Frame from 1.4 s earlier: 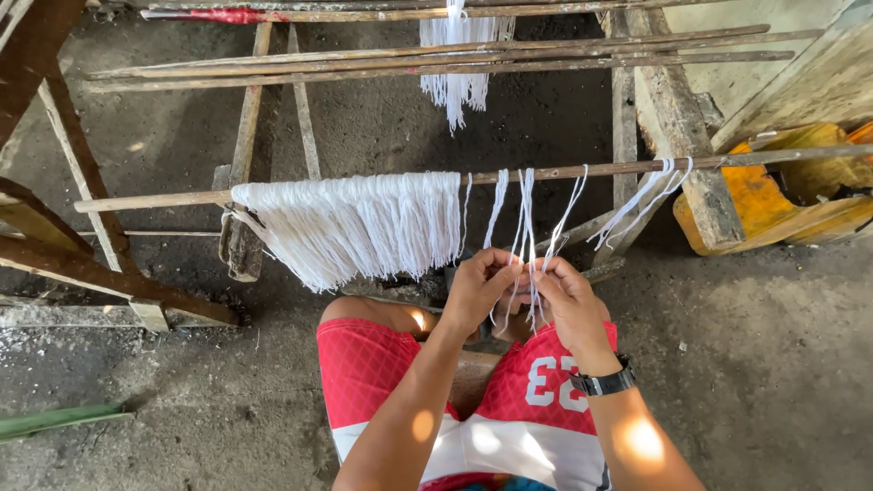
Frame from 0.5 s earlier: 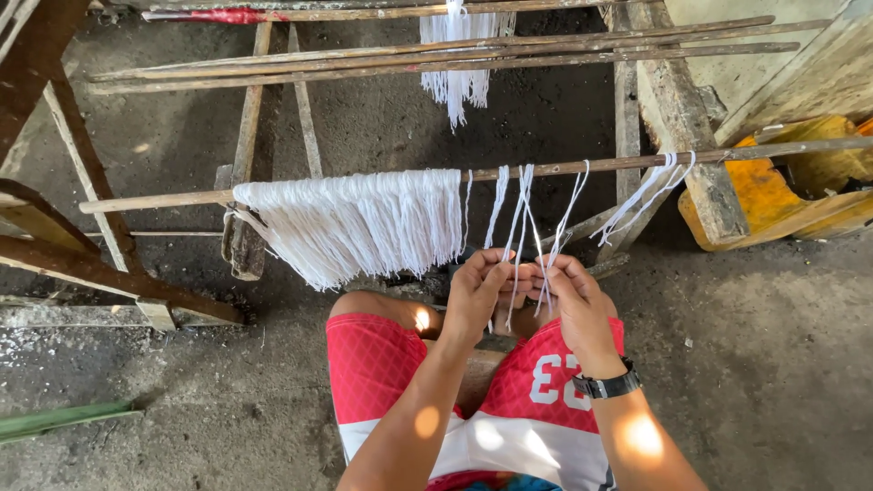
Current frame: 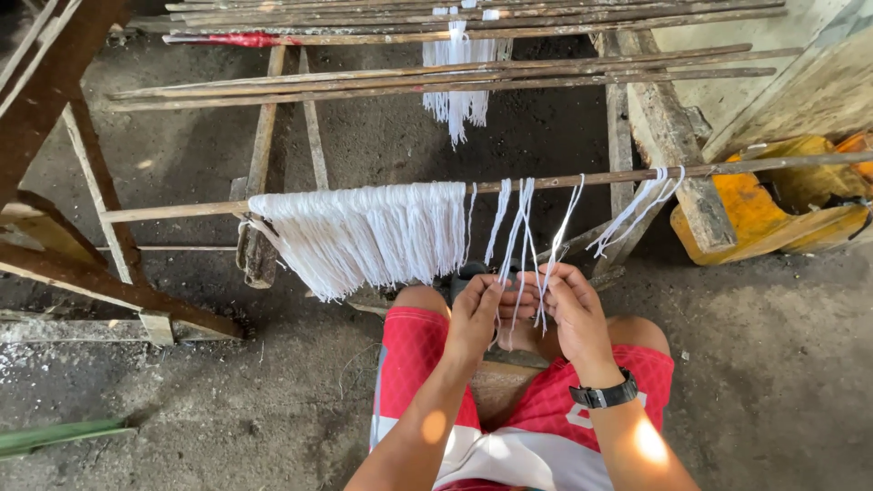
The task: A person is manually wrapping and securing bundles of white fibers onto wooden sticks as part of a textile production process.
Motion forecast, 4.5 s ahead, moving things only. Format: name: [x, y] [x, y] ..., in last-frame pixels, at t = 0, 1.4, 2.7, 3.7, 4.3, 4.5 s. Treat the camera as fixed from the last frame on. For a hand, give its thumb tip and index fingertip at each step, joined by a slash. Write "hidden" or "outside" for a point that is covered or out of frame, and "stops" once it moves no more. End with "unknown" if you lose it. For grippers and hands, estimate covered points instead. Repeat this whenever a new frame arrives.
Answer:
small bundle of white threads: [525, 245] [523, 257] [504, 254] stops
left hand: [497, 286]/[511, 285] [508, 301]/[518, 305] [459, 288]/[465, 289] [506, 284]/[507, 285] stops
right hand: [550, 278]/[543, 266] [527, 284]/[525, 265] [505, 264]/[498, 254] [504, 299]/[509, 284] [507, 303]/[508, 288] [514, 302]/[512, 287]

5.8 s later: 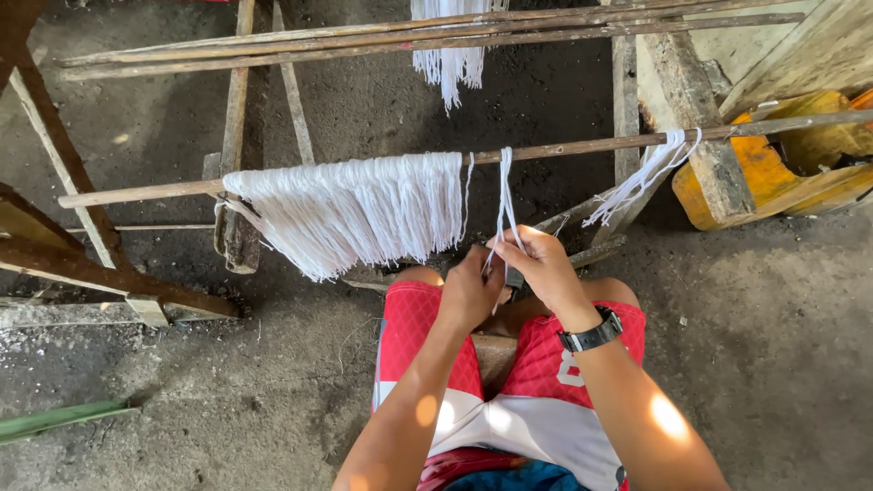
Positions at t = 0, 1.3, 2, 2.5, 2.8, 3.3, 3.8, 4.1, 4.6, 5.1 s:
small bundle of white threads: [506, 218] [522, 228] [510, 220] [505, 218] [513, 221] [509, 212] [500, 193] [502, 187] [506, 221] [657, 170]
left hand: [501, 269]/[494, 266] [486, 261]/[488, 254] [510, 282]/[505, 284] [506, 275]/[501, 281] [488, 292]/[477, 282] [458, 248]/[475, 256] [479, 238]/[482, 221] [483, 208]/[487, 177] [466, 165]/[447, 133] [464, 169]/[450, 145]
right hand: [496, 246]/[495, 246] [529, 256]/[524, 251] [516, 260]/[514, 259] [500, 260]/[505, 252] [500, 251]/[506, 255] [524, 247]/[525, 248] [545, 219]/[541, 205] [513, 183]/[526, 163] [527, 169]/[528, 172] [628, 184]/[664, 171]

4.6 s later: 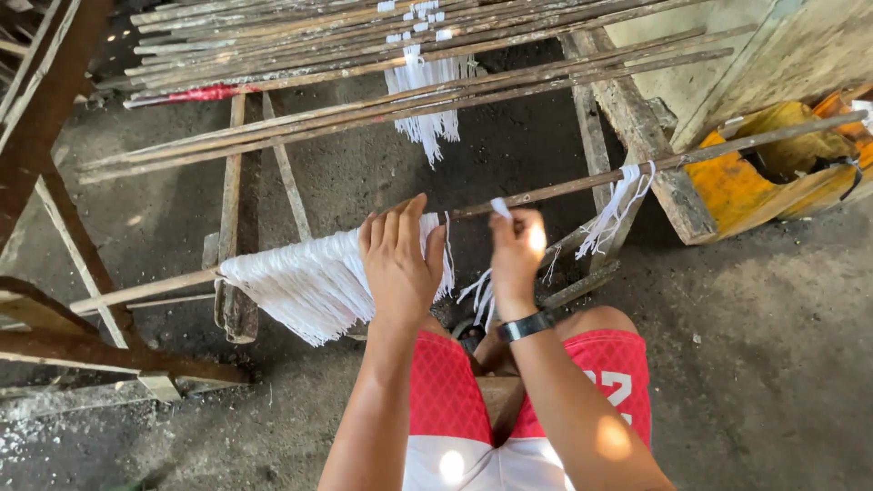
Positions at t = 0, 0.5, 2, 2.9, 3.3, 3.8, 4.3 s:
small bundle of white threads: [491, 266] [622, 204] [609, 215] [596, 188] [599, 201] [612, 214] [615, 218]
light brown wooden stick: hidden hidden hidden [406, 93] [417, 128] [453, 300] [474, 297]
left hand: [441, 223]/[420, 196] [441, 225]/[425, 206] [425, 227]/[421, 219] [408, 98]/[416, 84] [347, 179]/[310, 198] [348, 426]/[345, 452] [360, 429]/[360, 441]
right hand: [503, 216]/[504, 219] [598, 220]/[628, 205] [604, 166]/[622, 170] [623, 150]/[620, 163] [628, 153]/[626, 169] [643, 166]/[634, 169] [639, 169]/[634, 176]

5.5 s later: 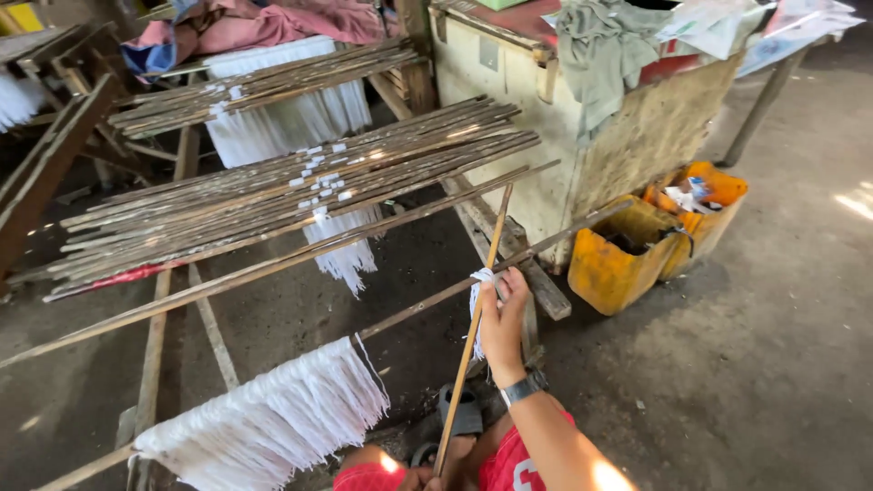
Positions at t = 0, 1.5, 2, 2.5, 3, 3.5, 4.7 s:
small bundle of white threads: [479, 311] [750, 214] [494, 275] [371, 138] [381, 178] [347, 189] [345, 240]
light brown wooden stick: [467, 352] [643, 344] [457, 289] [249, 159] [294, 179] [277, 166] [322, 223]
left hand: [443, 479]/[446, 483] [349, 394]/[339, 359] [341, 447]/[357, 420] [216, 170]/[212, 171] [236, 192]/[237, 191] [238, 185]/[241, 183] [295, 232]/[266, 211]
right hand: [490, 284]/[511, 268] [847, 114]/[826, 126] [481, 272]/[448, 271] [382, 171]/[392, 173] [402, 213]/[410, 216] [434, 190]/[438, 176] [410, 199]/[416, 181]

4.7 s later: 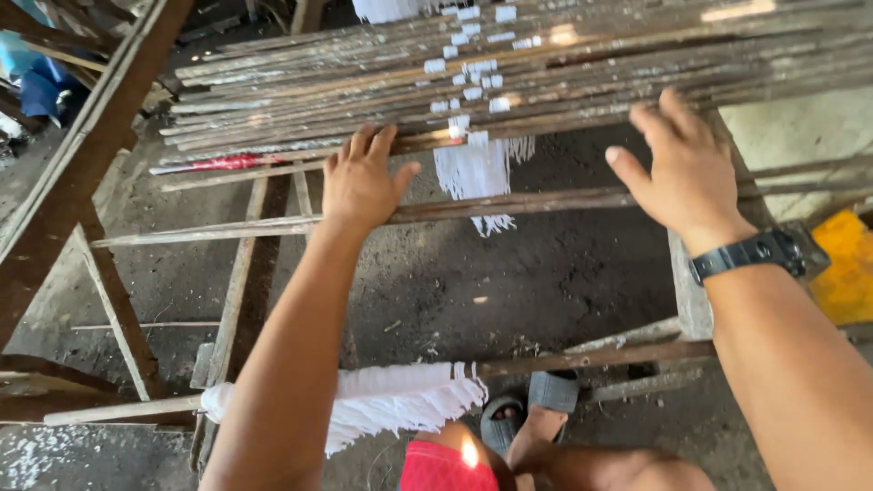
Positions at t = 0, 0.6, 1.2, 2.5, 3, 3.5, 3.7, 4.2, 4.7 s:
small bundle of white threads: [480, 170] [467, 48] stops
left hand: [418, 162]/[385, 118] [412, 155]/[391, 167] [407, 163]/[398, 165] [380, 131]/[377, 43] [384, 15]/outside [370, 3]/outside [370, 8]/outside outside outside
right hand: [613, 151]/[632, 113] [588, 160]/[602, 145] [565, 194]/[551, 144] [619, 93]/[584, 14] [564, 22]/outside outside outside outside outside

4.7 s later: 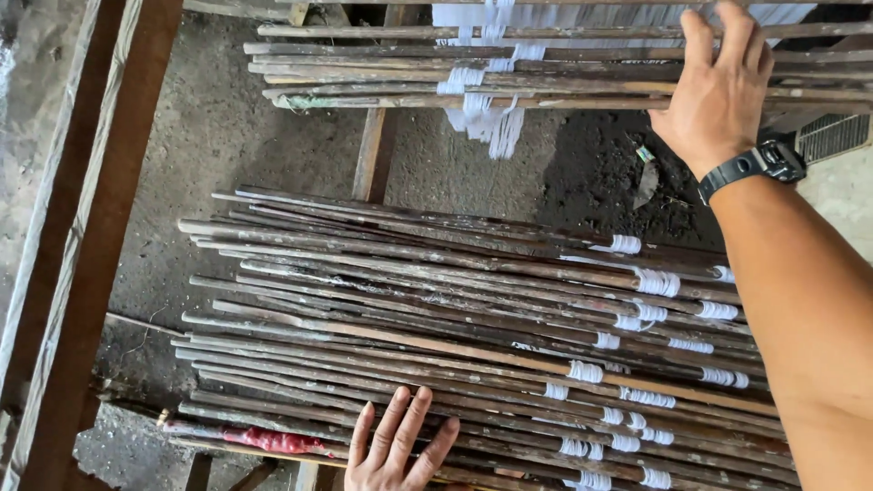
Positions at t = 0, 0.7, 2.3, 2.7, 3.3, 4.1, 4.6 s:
bunch of wooden sticks with white threads: [587, 85] [598, 84] hidden [574, 91] [572, 77] [758, 10] hidden
left hand: [451, 474]/[456, 417] [465, 480]/[455, 418] [475, 483]/[457, 412] [477, 487]/[458, 415] outside/[459, 420] outside/[456, 427] outside/[451, 435]
right hand: [657, 114]/[687, 28] [656, 115]/[680, 56] unknown

